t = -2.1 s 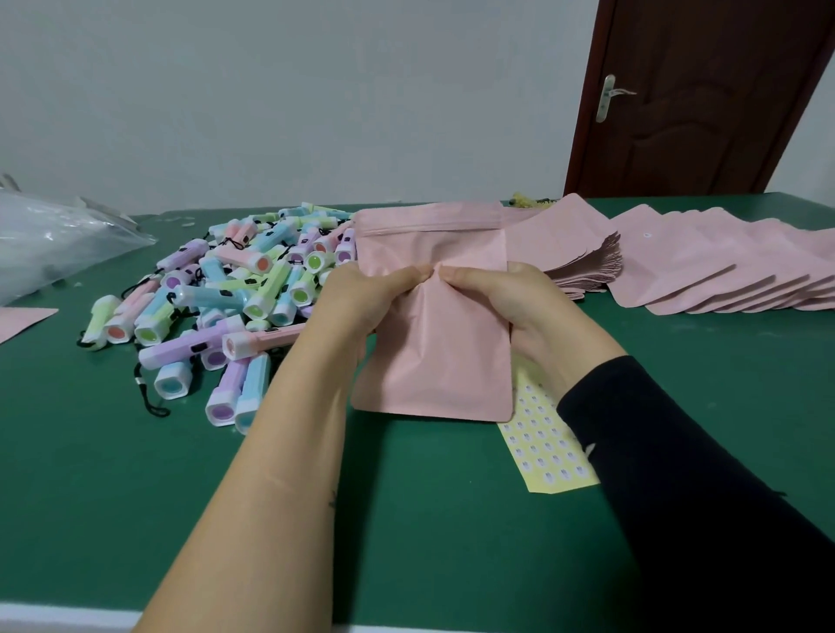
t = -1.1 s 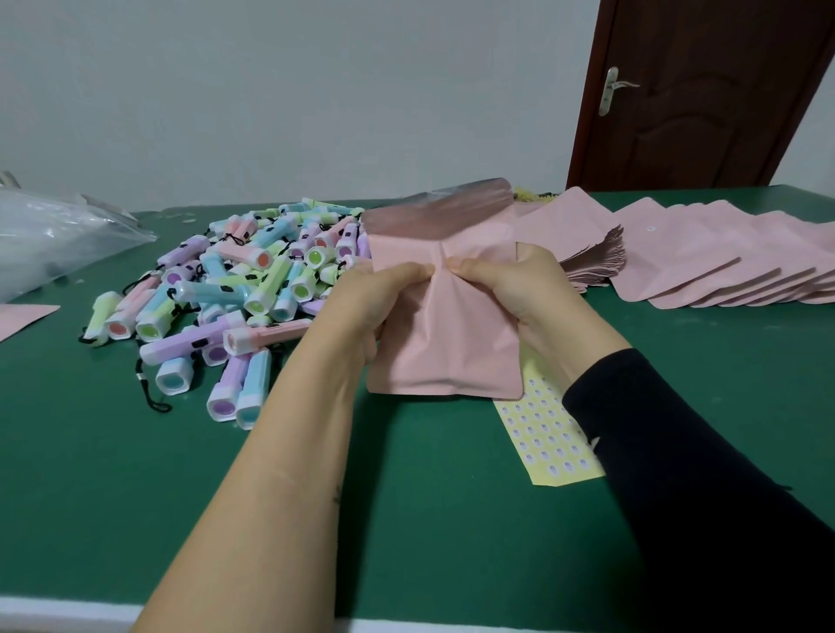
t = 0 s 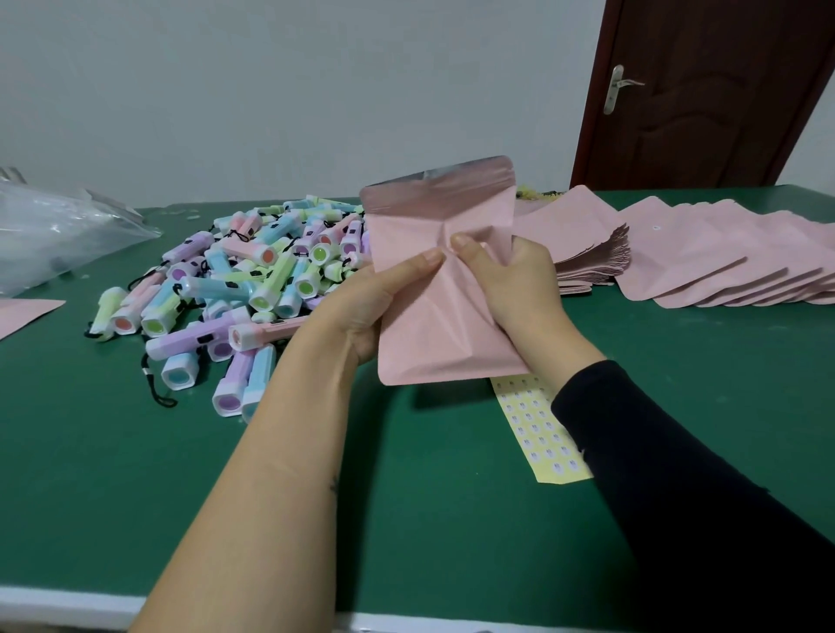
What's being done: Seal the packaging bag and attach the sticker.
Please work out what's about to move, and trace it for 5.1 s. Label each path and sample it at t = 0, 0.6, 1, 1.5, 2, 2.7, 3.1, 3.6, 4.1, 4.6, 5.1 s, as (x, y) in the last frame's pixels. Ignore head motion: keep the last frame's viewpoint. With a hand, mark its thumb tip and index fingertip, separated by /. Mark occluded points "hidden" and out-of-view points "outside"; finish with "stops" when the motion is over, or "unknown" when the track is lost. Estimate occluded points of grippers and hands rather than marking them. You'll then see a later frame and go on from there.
filled pink zip bag: (444, 274) (442, 297) (440, 305) (430, 316) (433, 311) (435, 313) (438, 315) (439, 323) (452, 353) (460, 354) (463, 357)
left hand: (443, 260)/(447, 259) (433, 272)/(429, 273) (427, 285)/(418, 266) (407, 255)/(397, 243) (380, 233)/(384, 242) (368, 235)/(376, 251) (400, 242)/(398, 247) (406, 246)/(408, 256) (406, 255)/(404, 276) (408, 270)/(382, 291) (425, 268)/(402, 294)
right hand: (455, 232)/(459, 249) (445, 255)/(454, 267) (436, 280)/(446, 279) (424, 292)/(429, 283) (421, 288)/(429, 276) (425, 288)/(432, 282) (427, 295)/(431, 284) (428, 298)/(429, 289) (431, 324)/(427, 305) (439, 330)/(435, 307) (439, 334)/(437, 313)

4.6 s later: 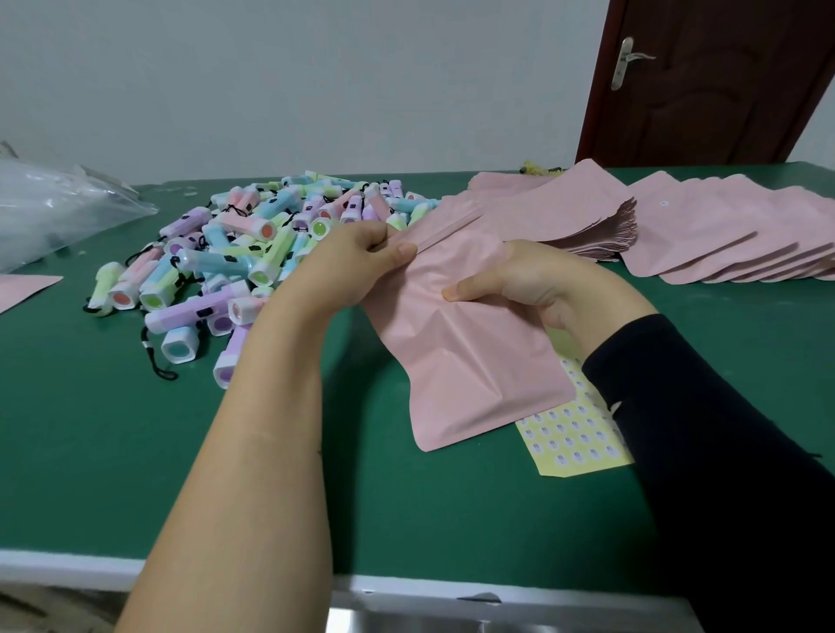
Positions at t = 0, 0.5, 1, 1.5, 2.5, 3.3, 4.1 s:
filled pink zip bag: (463, 329) (466, 331) (459, 339) (455, 343) (468, 312) (464, 247) (446, 225)
left hand: (410, 243)/(384, 265) (428, 240)/(404, 267) (439, 227)/(432, 248) (447, 218)/(451, 227) (415, 226)/(401, 245) (439, 220)/(437, 247) (432, 215)/(428, 227)
right hand: (441, 304)/(438, 282) (442, 308)/(440, 287) (437, 313)/(437, 293) (430, 321)/(435, 303) (451, 289)/(446, 264) (479, 209)/(477, 212) (467, 233)/(463, 243)

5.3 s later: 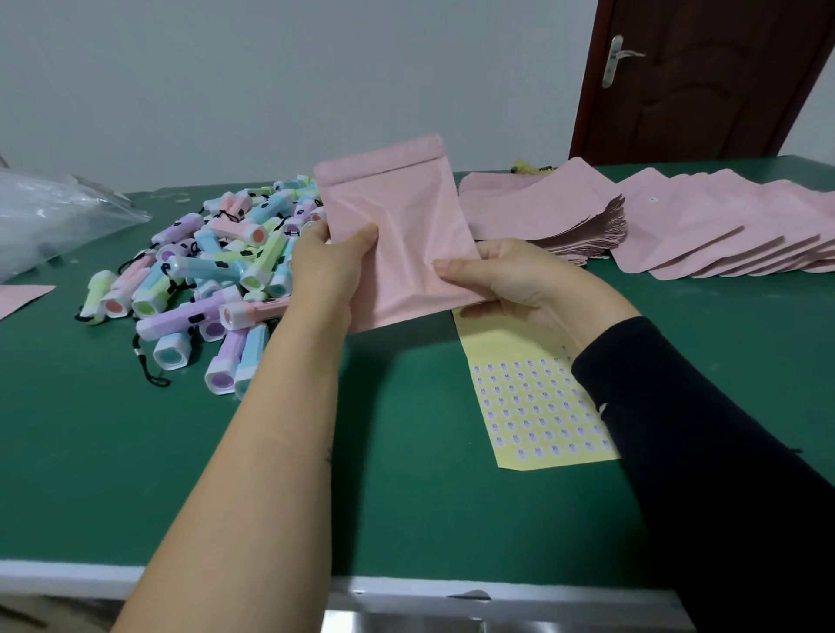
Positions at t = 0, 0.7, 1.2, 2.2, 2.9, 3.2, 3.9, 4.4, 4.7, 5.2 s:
filled pink zip bag: (398, 235) (407, 287) (370, 294) (370, 294) (370, 294) (405, 292) (432, 195) (413, 189) (433, 207) (438, 264)
yellow sticker sheet: (530, 385) (530, 385) (554, 367) (564, 352) (568, 366) (549, 365) stops
small round sticker: hidden hidden hidden (546, 308) (551, 309) (483, 261) hidden hidden hidden (468, 215)
left hand: (372, 222)/(359, 218) (383, 234)/(361, 196) (551, 348)/(525, 295) (535, 322)/(518, 299) (553, 345)/(529, 311) (374, 230)/(360, 207) (405, 212)/(390, 183) (434, 176)/(480, 182) (413, 216)/(434, 204) (397, 219)/(425, 223)
right hand: (432, 269)/(431, 271) (519, 276)/(503, 269) (535, 292)/(524, 284) (541, 312)/(543, 304) (547, 301)/(547, 306) (499, 254)/(496, 254) (462, 198)/(464, 192) (448, 179)/(453, 175) (491, 187)/(492, 179) (470, 214)/(466, 215)

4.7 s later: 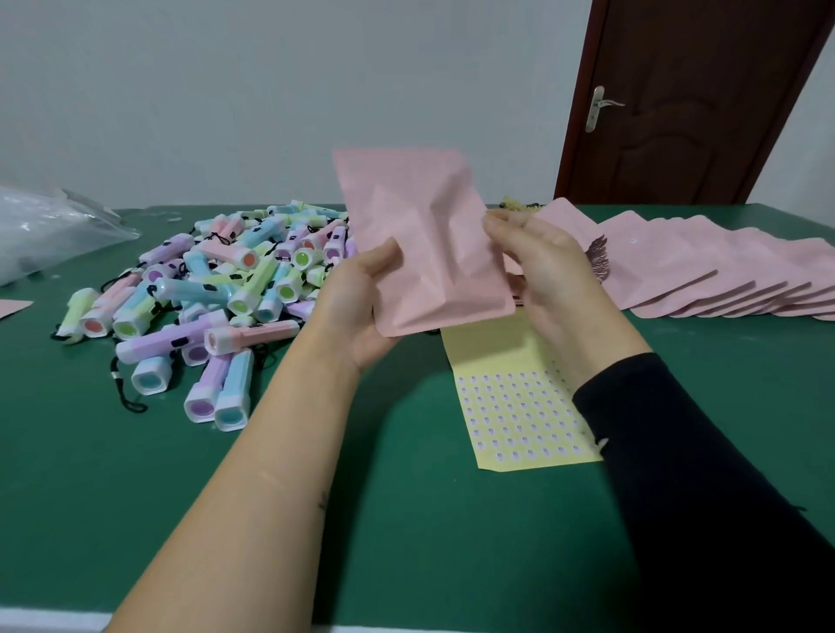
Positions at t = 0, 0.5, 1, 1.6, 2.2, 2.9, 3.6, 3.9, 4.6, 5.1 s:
filled pink zip bag: (424, 241) (427, 297) (429, 309) (432, 308) (432, 298) (438, 303) (436, 301) (438, 287) (401, 264) (527, 210)
small round sticker: hidden (458, 251) (454, 248) (458, 248) (455, 240) (455, 245) (455, 249) (462, 242) (385, 217) hidden
left hand: (404, 250)/(425, 238) (389, 252)/(416, 256) (391, 254)/(418, 263) (394, 254)/(418, 260) (397, 241)/(434, 241) (402, 245)/(426, 245) (388, 260)/(397, 242) (415, 259)/(411, 241) (376, 256)/(392, 260) (410, 272)/(428, 270)
right hand: (480, 225)/(481, 218) (459, 250)/(455, 250) (459, 245)/(452, 250) (467, 248)/(460, 253) (465, 237)/(458, 234) (463, 253)/(467, 237) (457, 262)/(455, 260) (461, 259)/(462, 249) (416, 283)/(417, 269) (544, 218)/(540, 220)

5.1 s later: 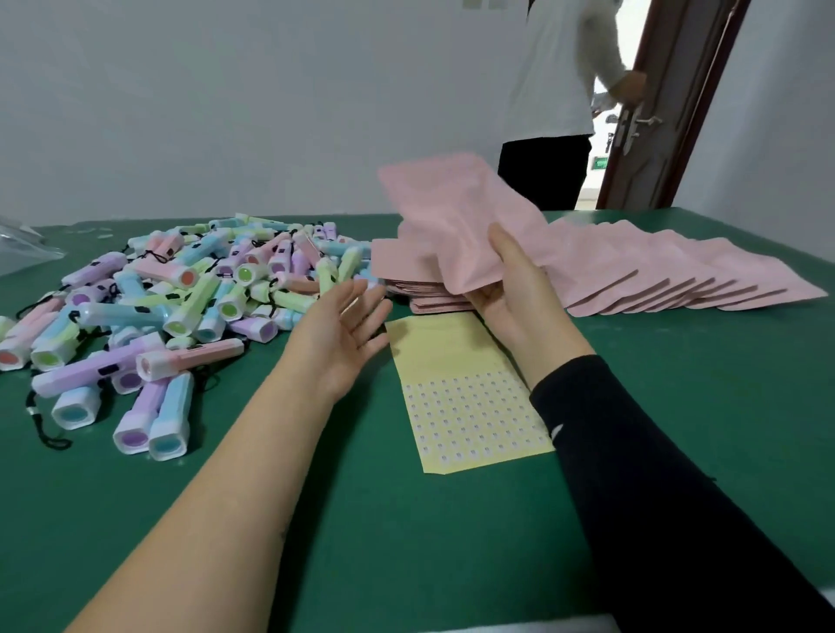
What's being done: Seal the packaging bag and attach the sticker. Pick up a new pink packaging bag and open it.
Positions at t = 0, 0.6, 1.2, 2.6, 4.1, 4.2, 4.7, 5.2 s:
filled pink zip bag: (463, 222) (595, 219) (586, 239) (586, 258) (576, 256) stops
empty pink zip bag: (407, 260) (407, 260) (407, 260) (407, 260) (407, 260) (446, 248) (448, 248) (439, 176)
left hand: (354, 285)/(373, 281) (425, 338)/(443, 333) (434, 345)/(448, 342) (437, 347)/(451, 347) (447, 360)/(457, 350) (447, 360)/(457, 348) (448, 361)/(458, 350) (436, 345)/(442, 331)
right hand: (479, 229)/(477, 230) (583, 244)/(587, 237) (580, 250)/(586, 252) (603, 281)/(615, 283) (489, 280)/(474, 285) (493, 277)/(475, 281) (491, 276)/(475, 282) (480, 197)/(479, 209)

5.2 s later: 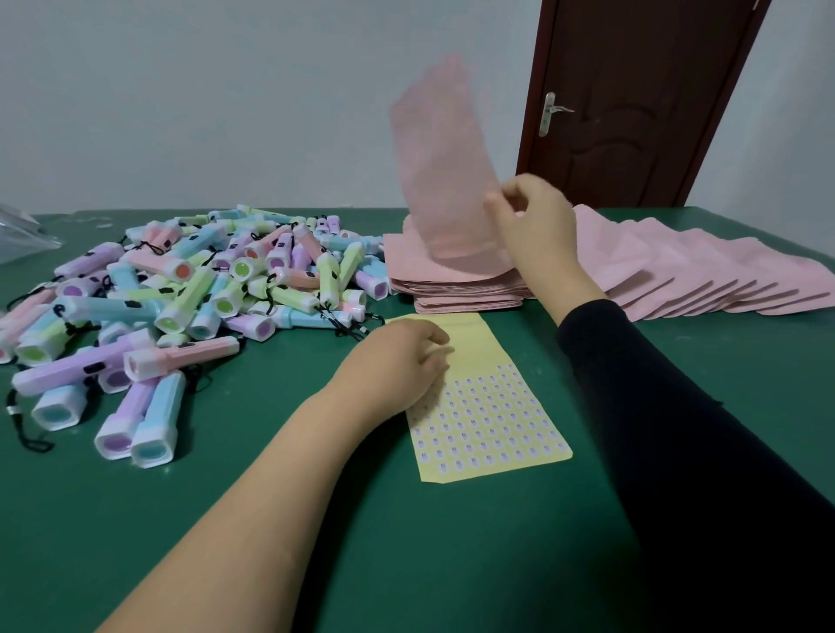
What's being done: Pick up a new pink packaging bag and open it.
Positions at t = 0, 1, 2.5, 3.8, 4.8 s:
empty pink zip bag: (447, 167) (411, 228) (365, 230) (405, 210) (339, 248)
left hand: (441, 349)/(446, 333) (383, 280)/(385, 276) (404, 260)/(397, 262) (372, 260)/(393, 263) (370, 279)/(378, 266)
right hand: (491, 191)/(489, 205) (518, 181)/(443, 190) (409, 241)/(372, 248) (396, 255)/(390, 236) (386, 290)/(359, 236)

